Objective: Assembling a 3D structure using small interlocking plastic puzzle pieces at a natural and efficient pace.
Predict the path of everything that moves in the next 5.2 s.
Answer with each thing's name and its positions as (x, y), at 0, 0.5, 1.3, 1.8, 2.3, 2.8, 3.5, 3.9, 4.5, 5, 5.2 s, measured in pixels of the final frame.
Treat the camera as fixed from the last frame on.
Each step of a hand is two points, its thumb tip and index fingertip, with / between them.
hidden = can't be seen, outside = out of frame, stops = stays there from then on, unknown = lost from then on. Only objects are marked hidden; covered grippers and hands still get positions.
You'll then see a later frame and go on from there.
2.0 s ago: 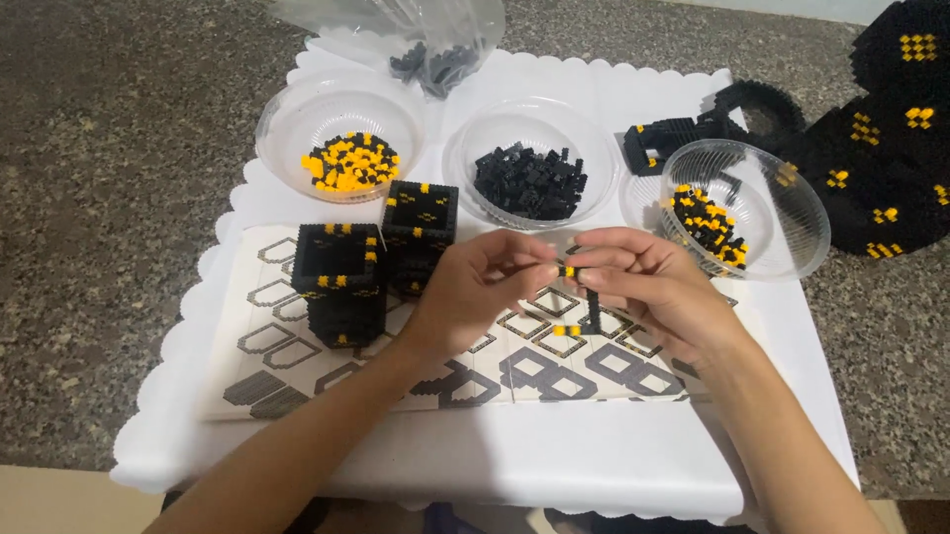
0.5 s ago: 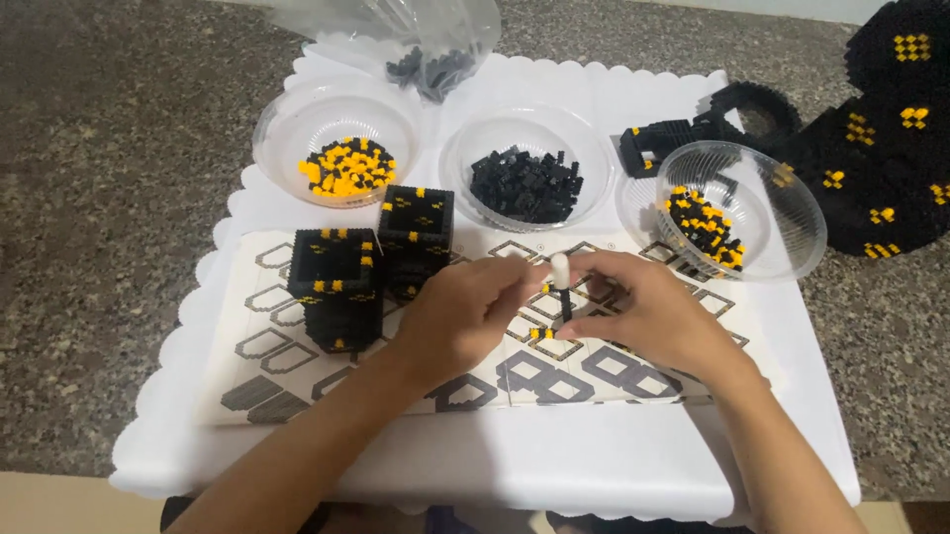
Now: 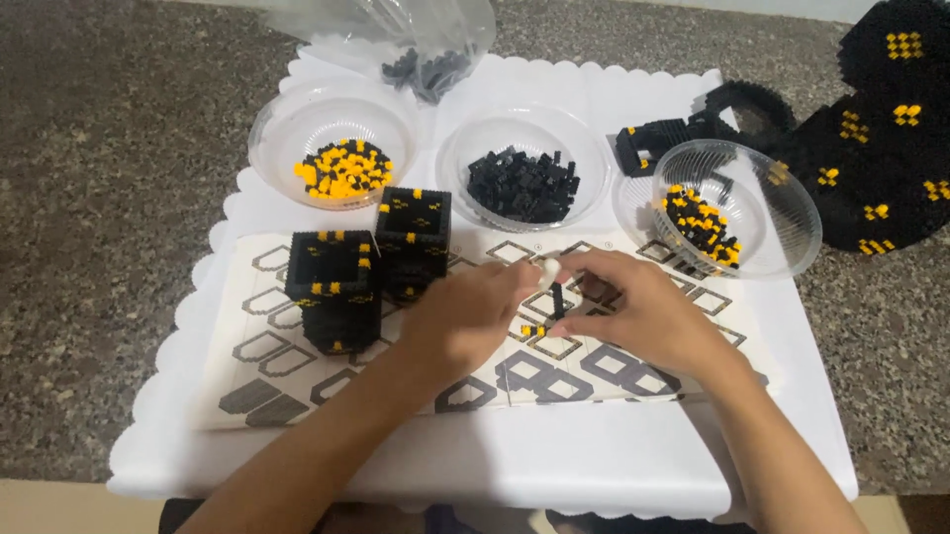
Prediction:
U-shaped black and yellow block frame: (555, 307) (552, 307) (555, 307) (553, 307) (553, 307) (553, 308) (560, 299) (556, 304) (573, 284) stops
small white plastic hammer: (548, 271) (545, 263) (538, 271) (535, 266) (525, 268) (537, 264) (527, 257) (522, 254) (533, 275) stops
left hand: (523, 288)/(531, 285) (524, 269)/(526, 272) (523, 283)/(511, 293) (527, 279)/(525, 282) (513, 280)/(505, 287) (520, 276)/(521, 276) (534, 286)/(536, 288) (540, 283)/(541, 278) (530, 280)/(539, 235) (535, 276)/(531, 244) (537, 278)/(534, 241)
right hand: (558, 333)/(556, 275) (555, 337)/(555, 280) (553, 339)/(548, 277) (552, 336)/(550, 279) (549, 336)/(547, 279) (553, 339)/(545, 273) (578, 290)/(569, 258) (570, 295)/(565, 263) (596, 265)/(588, 240) (588, 270)/(582, 233) (586, 275)/(578, 232)

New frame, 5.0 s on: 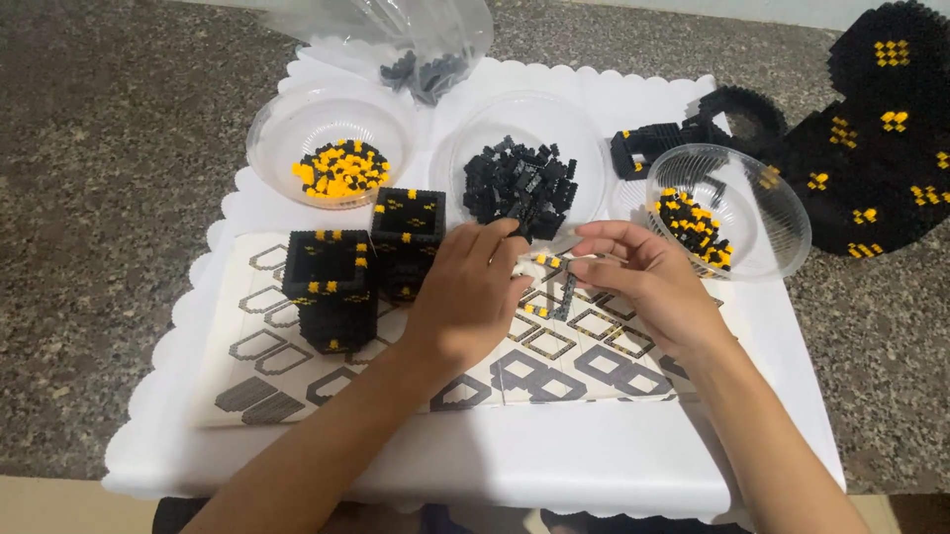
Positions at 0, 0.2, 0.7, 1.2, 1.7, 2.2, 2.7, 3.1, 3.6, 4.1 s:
U-shaped black and yellow block frame: (564, 288) (563, 290) (562, 293) (559, 289) (567, 289) (561, 290) (570, 295) (567, 300) (562, 295) (553, 308)
small white plastic hammer: (525, 271) (525, 274) (526, 278) (528, 283) (527, 284) (531, 285) (495, 253) (467, 228) stops
left hand: (529, 277)/(525, 246) (531, 279)/(528, 242) (526, 272)/(535, 223) (537, 257)/(537, 253) (528, 249)/(527, 243) (522, 246)/(530, 241) (526, 265)/(530, 263) (519, 260)/(524, 260) (530, 261)/(532, 255) (530, 269)/(534, 263)
right hand: (582, 271)/(576, 235) (579, 276)/(572, 234) (576, 282)/(570, 238) (579, 278)/(572, 237) (583, 274)/(575, 234) (583, 281)/(568, 241) (584, 278)/(570, 243) (580, 285)/(563, 248) (579, 282)/(564, 245) (566, 297)/(550, 258)

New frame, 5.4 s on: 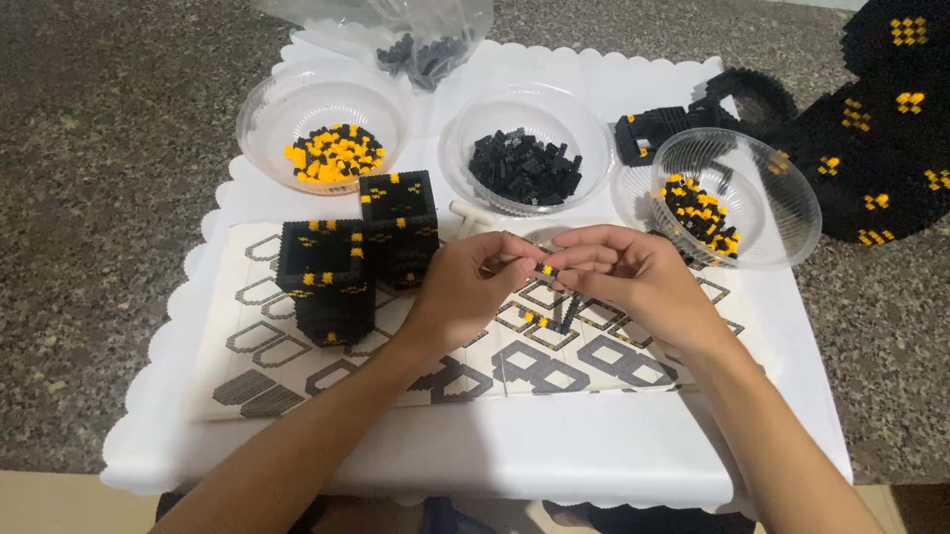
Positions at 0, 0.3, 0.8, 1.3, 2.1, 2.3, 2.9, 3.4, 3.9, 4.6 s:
small white plastic hammer: (469, 217) (469, 217) (469, 217) (469, 217) (538, 241) (533, 241) (533, 252) (535, 244) (522, 251) (525, 251)
left hand: (530, 263)/(537, 262) (537, 264)/(540, 266) (535, 268)/(538, 270) (513, 256)/(510, 249) (514, 252)/(515, 257) (511, 253)/(516, 243) (511, 271)/(508, 273) (519, 260)/(522, 251) (504, 268)/(509, 265) (505, 271)/(505, 271)
right hand: (571, 289)/(552, 246) (574, 283)/(555, 246) (573, 285)/(553, 254) (559, 296)/(552, 255) (550, 341)/(549, 241) (566, 334)/(557, 241) (566, 325)/(554, 244) (558, 288)/(549, 242) stops

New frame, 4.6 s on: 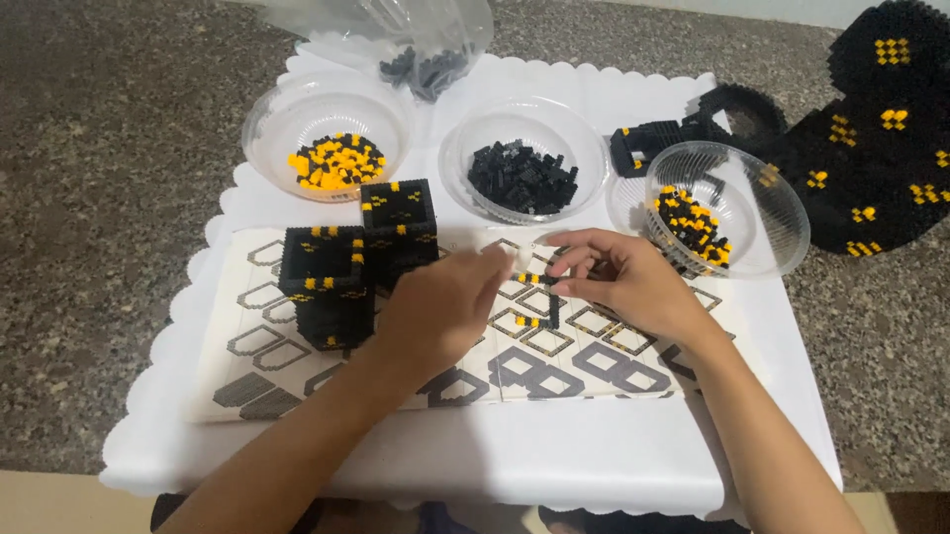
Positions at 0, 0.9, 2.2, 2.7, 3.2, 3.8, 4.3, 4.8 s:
clear bowl of black and yellow pieces: (724, 211) (724, 211) (706, 193) (667, 190) stops
clear bowl of mostly yellow pieces: (330, 141) (330, 141) (319, 152) (314, 160) stops
left hand: (502, 277)/(502, 277) (491, 282)/(517, 251) (370, 167)/(353, 211) (382, 149)/(389, 157) (434, 170)/(425, 181) (471, 204)/(469, 205) (458, 196)/(453, 192) (479, 214)/(474, 210)
right hand: (556, 295)/(546, 249) (549, 300)/(539, 270) (643, 231)/(645, 189) (608, 226)/(629, 182) (663, 204)/(637, 189) (654, 208)/(634, 192) (677, 196)/(654, 185) (675, 212)/(654, 206)

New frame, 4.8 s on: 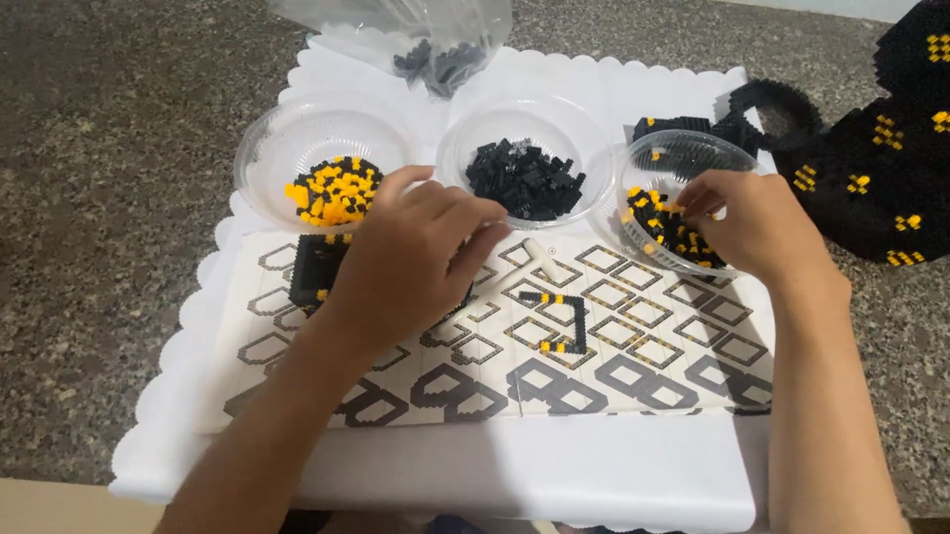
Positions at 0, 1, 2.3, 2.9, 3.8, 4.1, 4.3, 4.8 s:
U-shaped black and yellow block frame: (576, 322) (576, 322) (586, 318) (571, 307) (547, 307) stops
left hand: (501, 227)/(495, 222) (562, 290)/(560, 276) (544, 273)/(552, 264) (546, 273)/(553, 256) (545, 269)/(550, 252) (548, 272)/(549, 256) stops
right hand: (703, 219)/(680, 211) (568, 286)/(561, 236) (591, 297)/(578, 262) (592, 297)/(571, 258) (562, 292)/(550, 260) (567, 295)/(554, 263) stops

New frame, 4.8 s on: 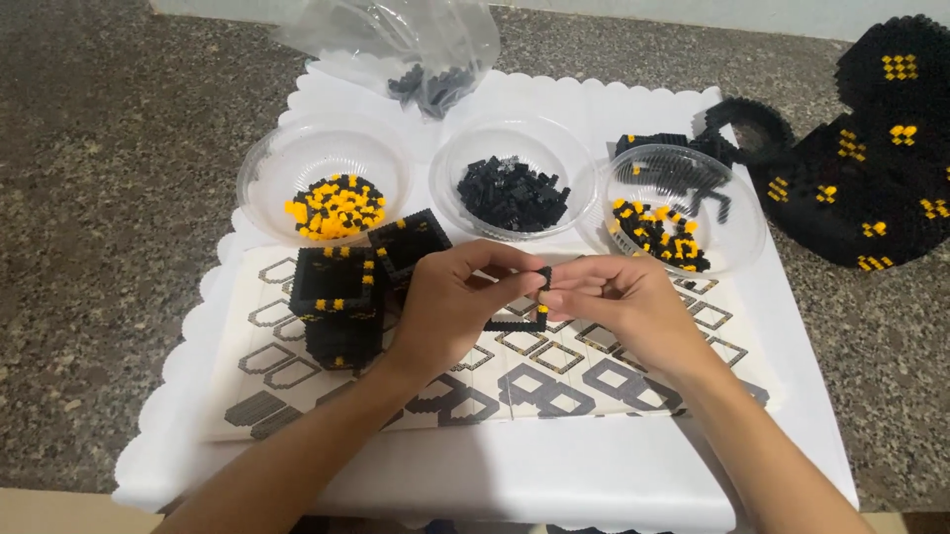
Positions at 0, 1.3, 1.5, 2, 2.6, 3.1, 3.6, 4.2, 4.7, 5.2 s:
U-shaped black and yellow block frame: (531, 317) (535, 319) (536, 321) (558, 337) (579, 347) (573, 338) stops
small white plastic hammer: hidden hidden hidden hidden (528, 270) (540, 269) (528, 294) (526, 298) (526, 303) (535, 288)
left hand: (538, 280)/(536, 267) (543, 292)/(539, 272) (545, 294)/(541, 274) (551, 311)/(548, 284) (498, 296)/(511, 279) (477, 305)/(514, 275) (510, 310)/(513, 301) (501, 308)/(510, 301) (496, 311)/(509, 309) (509, 314)/(519, 297)
right hand: (553, 303)/(539, 278) (555, 307)/(542, 282) (555, 308)/(543, 285) (565, 318)/(543, 306) (568, 317)/(547, 306) (576, 374)/(561, 298) stops

